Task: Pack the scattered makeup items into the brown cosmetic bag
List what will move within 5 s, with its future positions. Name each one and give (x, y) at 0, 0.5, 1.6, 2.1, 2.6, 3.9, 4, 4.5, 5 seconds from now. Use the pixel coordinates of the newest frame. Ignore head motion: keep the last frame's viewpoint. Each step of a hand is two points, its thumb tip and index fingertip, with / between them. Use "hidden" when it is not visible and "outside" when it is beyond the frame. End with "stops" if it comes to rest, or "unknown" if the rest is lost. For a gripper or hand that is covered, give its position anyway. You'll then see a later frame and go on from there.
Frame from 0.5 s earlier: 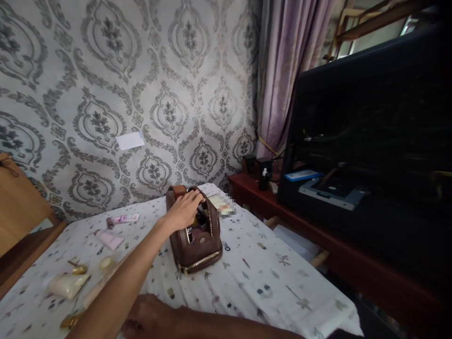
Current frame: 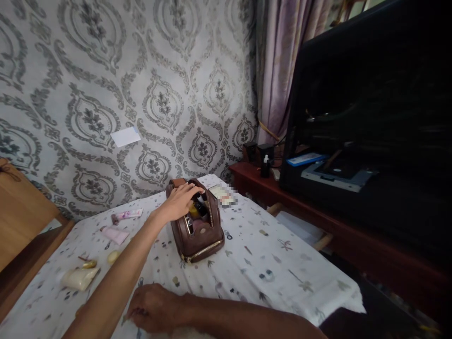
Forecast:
small shiny gold bottle: (84, 311) (84, 311) (84, 311) (85, 310) (105, 302) (134, 272) (136, 264) (134, 262) (129, 264)
left hand: (189, 200)/(203, 192) (159, 220)/(168, 209) (85, 331)/(84, 304) (77, 318)/(84, 308) (91, 312)/(97, 300) (109, 268)/(116, 259) (126, 254)/(134, 249) (132, 252)/(141, 246) (128, 251)/(132, 261)
right hand: (133, 319)/(126, 319) (133, 316)/(123, 321) (129, 313)/(119, 325) (130, 313)/(120, 324) (128, 312)/(121, 292) (130, 294)/(134, 279) (132, 286)/(137, 274) (138, 264)/(137, 264) (135, 270)/(141, 263)

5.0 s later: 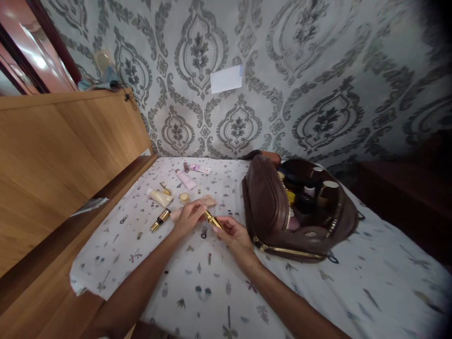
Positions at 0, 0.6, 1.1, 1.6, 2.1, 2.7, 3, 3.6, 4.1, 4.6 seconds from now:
left hand: (208, 205)/(206, 214) (208, 207)/(208, 213) (208, 205)/(204, 213) (210, 208)/(207, 213) (211, 214)/(211, 208) (213, 213)/(210, 208) (212, 213)/(210, 209) (214, 215)/(210, 213) (215, 217)/(212, 215) (215, 214)/(210, 213)
right hand: (212, 226)/(213, 221) (213, 229)/(215, 221) (214, 228)/(217, 220) (213, 227)/(216, 220) (220, 222)/(218, 222) (224, 222)/(218, 222) stops

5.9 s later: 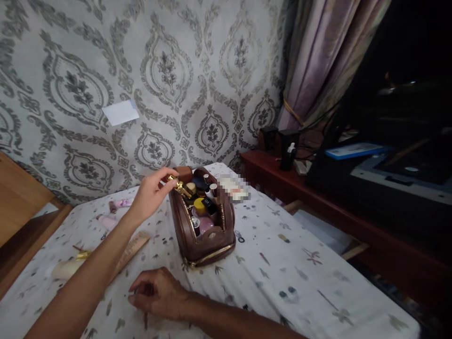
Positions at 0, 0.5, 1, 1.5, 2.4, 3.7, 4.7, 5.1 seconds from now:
small shiny gold bottle: (179, 186) (185, 191) (192, 194) (192, 200) (192, 193) (188, 192) stops
left hand: (176, 179)/(178, 177) (183, 185)/(188, 183) (188, 188)/(193, 188) (189, 194)/(193, 194) (189, 184)/(190, 187) (153, 223)/(157, 218) (62, 268)/(69, 270) (71, 314)/(64, 311)

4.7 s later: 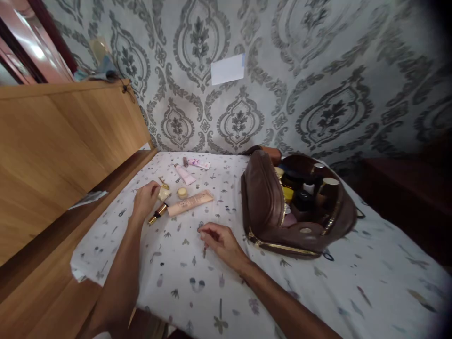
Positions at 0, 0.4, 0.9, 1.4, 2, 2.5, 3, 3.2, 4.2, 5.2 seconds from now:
gold tube with black bands: (157, 214) (157, 214) (185, 208) (199, 213) (204, 215) stops
left hand: (160, 188)/(161, 192) (159, 218)/(155, 214) (187, 214)/(190, 208) (197, 214)/(200, 212) (196, 203)/(193, 214) (197, 205)/(194, 211) (194, 201)/(197, 204) (197, 207)/(195, 206) (196, 204)/(197, 205) (198, 213)/(199, 205)
right hand: (199, 234)/(197, 237) (198, 234)/(197, 236) (207, 221)/(206, 210) (205, 223)/(204, 220) (207, 222)/(212, 222) stops

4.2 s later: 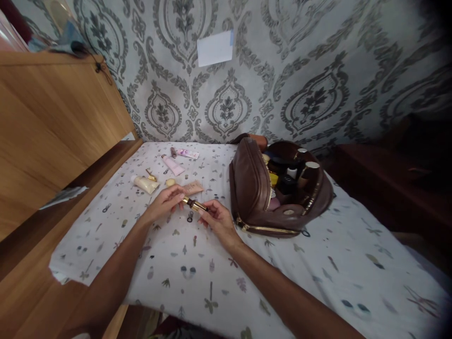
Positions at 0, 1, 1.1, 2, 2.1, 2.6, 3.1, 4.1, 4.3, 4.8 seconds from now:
gold tube with black bands: (194, 203) (194, 203) (194, 204) (194, 206) (194, 206) (196, 203) (197, 203) (193, 201) (190, 195) (205, 194)
left hand: (185, 194)/(186, 195) (188, 203)/(189, 195) (187, 197)/(188, 199) (188, 202)/(187, 202) (189, 201)/(186, 203) (192, 202)/(191, 197) (193, 200)/(189, 199) (190, 194)/(185, 191) (186, 189)/(182, 187) (202, 186)/(195, 183)
right hand: (197, 209)/(202, 208) (198, 209)/(203, 208) (199, 209)/(203, 208) (199, 209)/(202, 209) (199, 208)/(202, 209) (207, 201)/(204, 210) (196, 210)/(203, 210) (191, 220)/(200, 218) (191, 222)/(193, 218) (191, 235)/(188, 231)

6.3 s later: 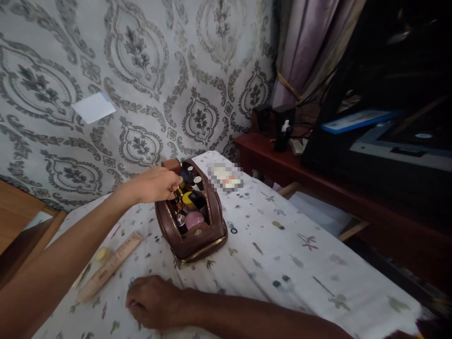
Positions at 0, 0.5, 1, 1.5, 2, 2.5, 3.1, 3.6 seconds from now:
gold tube with black bands: (177, 195) (178, 204) stops
left hand: (169, 194)/(170, 193) (175, 199)/(174, 196) (177, 201)/(177, 197) (178, 204)/(181, 197) (180, 200)/(179, 197) (180, 202)/(181, 197) (180, 203)/(181, 196) (177, 206)/(177, 200)

